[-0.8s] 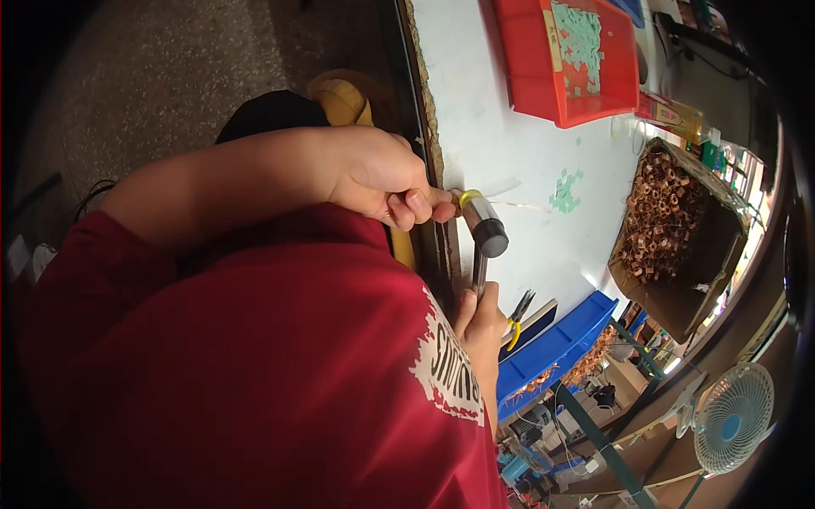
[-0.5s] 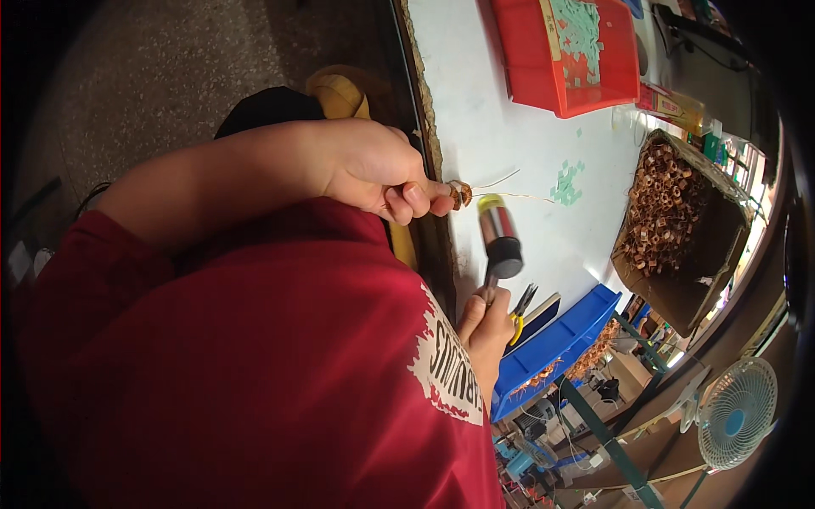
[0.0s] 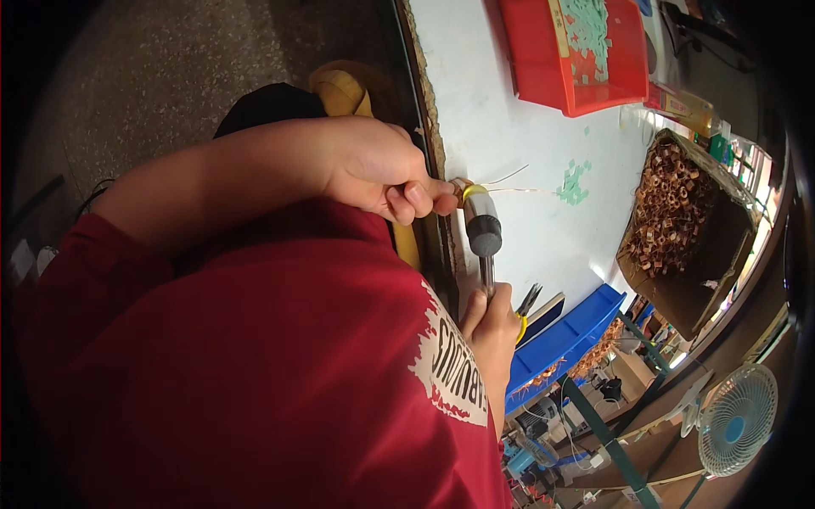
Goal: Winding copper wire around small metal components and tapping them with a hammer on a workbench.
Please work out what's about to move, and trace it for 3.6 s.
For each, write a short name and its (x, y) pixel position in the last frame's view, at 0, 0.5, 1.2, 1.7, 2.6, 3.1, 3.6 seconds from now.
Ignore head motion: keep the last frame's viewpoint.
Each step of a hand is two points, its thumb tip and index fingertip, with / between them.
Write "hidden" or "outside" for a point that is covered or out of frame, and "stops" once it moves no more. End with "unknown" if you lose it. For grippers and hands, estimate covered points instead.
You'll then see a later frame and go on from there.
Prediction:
mallet with yellow and black head: (485, 261) (502, 267) (511, 239) stops
copper-wound ring coil with wire leads: (460, 192) (461, 192) (535, 271) (538, 311) (539, 286) (553, 311) (557, 420)
left hand: (428, 202)/(452, 199) (437, 196)/(449, 197) (522, 288)/(534, 277) (505, 317)/(526, 305) (540, 287)/(531, 282) (552, 302)/(553, 288) (506, 265)/(519, 260)
right hand: (479, 297)/(484, 294) (483, 288)/(489, 287) (543, 312)/(564, 298) (563, 344)/(558, 348) (524, 308)/(535, 312) (546, 326)/(546, 336) (555, 424)/(557, 427)

